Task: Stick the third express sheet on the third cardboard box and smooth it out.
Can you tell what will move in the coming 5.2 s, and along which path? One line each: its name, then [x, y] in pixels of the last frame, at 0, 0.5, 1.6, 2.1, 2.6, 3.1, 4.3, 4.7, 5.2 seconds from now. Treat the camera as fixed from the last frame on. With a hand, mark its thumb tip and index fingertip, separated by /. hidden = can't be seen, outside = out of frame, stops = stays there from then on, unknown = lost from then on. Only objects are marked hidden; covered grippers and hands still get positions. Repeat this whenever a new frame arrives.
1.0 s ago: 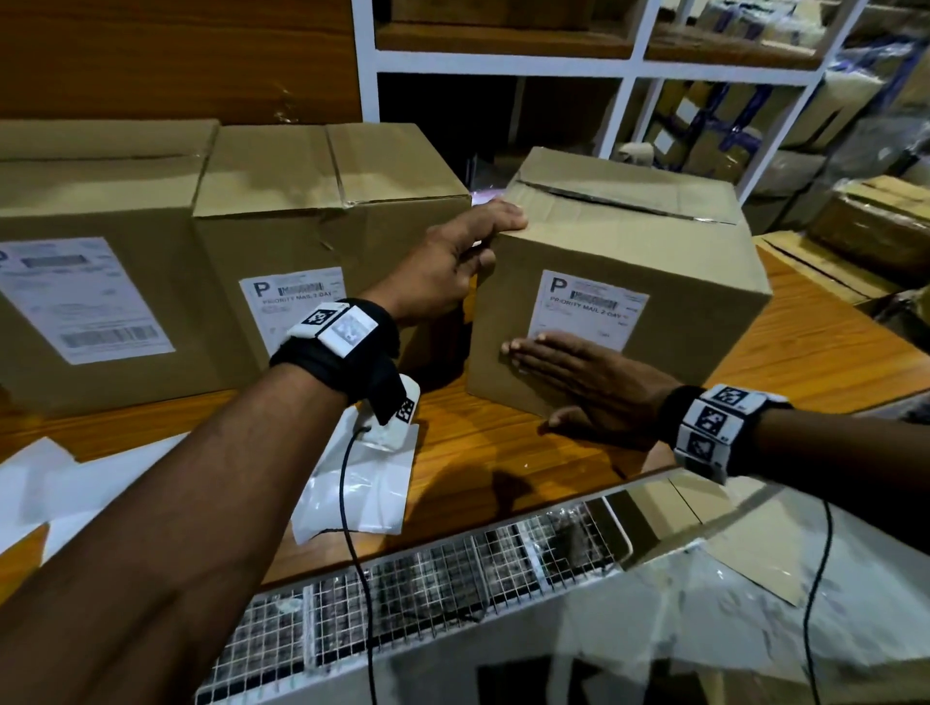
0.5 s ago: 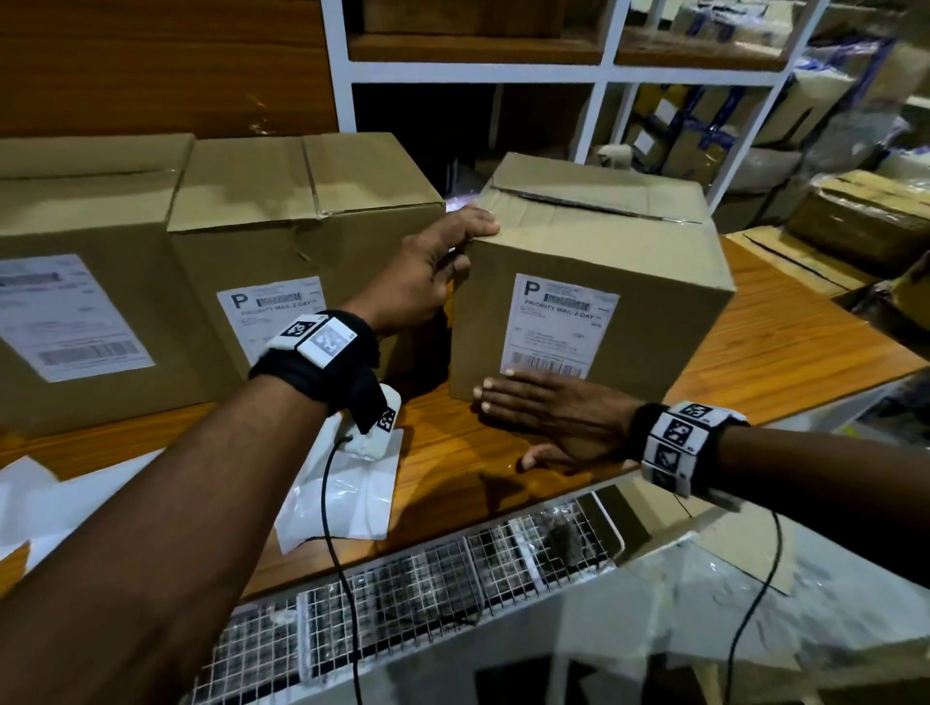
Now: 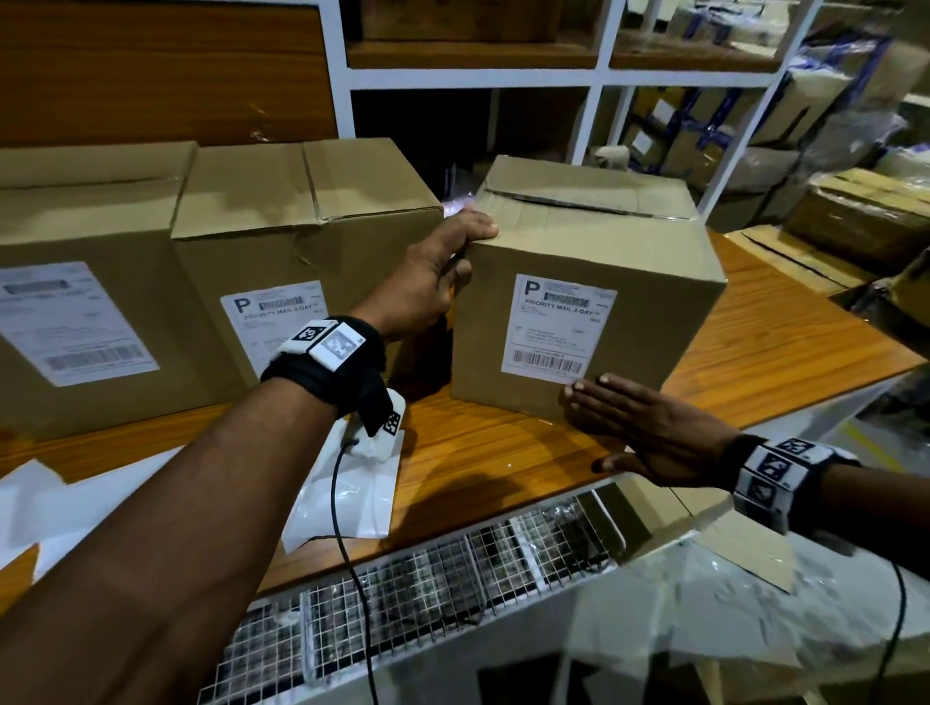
cardboard box with shipping label: [581, 288] [584, 288] [588, 289] [590, 283] [589, 283] [582, 283] [577, 281] [584, 275] [591, 268]
left hand: [458, 268]/[492, 233] [460, 270]/[494, 235] [524, 293]/[497, 232] [559, 286]/[498, 243] [553, 280]/[497, 247] [511, 325]/[487, 239] [493, 301]/[491, 235] [550, 301]/[497, 246] [524, 264]/[507, 232]
right hand: [600, 460]/[576, 401] [525, 445]/[499, 391] [618, 330]/[695, 270] [614, 282]/[697, 262] [609, 286]/[699, 260] [573, 376]/[684, 325] [587, 365]/[650, 361] [608, 322]/[690, 301] [618, 273]/[692, 280]

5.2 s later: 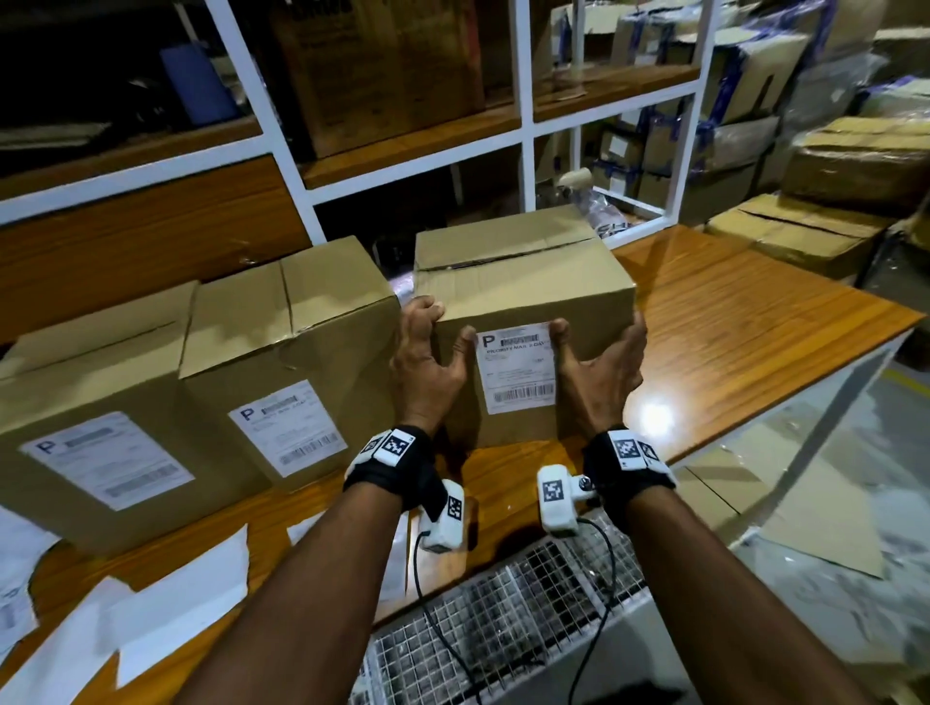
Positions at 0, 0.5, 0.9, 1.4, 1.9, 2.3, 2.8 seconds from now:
cardboard box with shipping label: [523, 326] [522, 325] [524, 325] [509, 320] [489, 305] [480, 302] [480, 302]
left hand: [470, 331]/[446, 311] [485, 329]/[446, 316] [522, 329]/[448, 313] [452, 334]/[439, 308] [439, 310]/[431, 298] [421, 301]/[420, 277] [404, 332]/[394, 308]
right hand: [551, 323]/[632, 307] [551, 317]/[620, 313] [572, 313]/[621, 316] [564, 320]/[613, 291] [542, 293]/[576, 270] [533, 288]/[567, 266] [554, 290]/[584, 274]

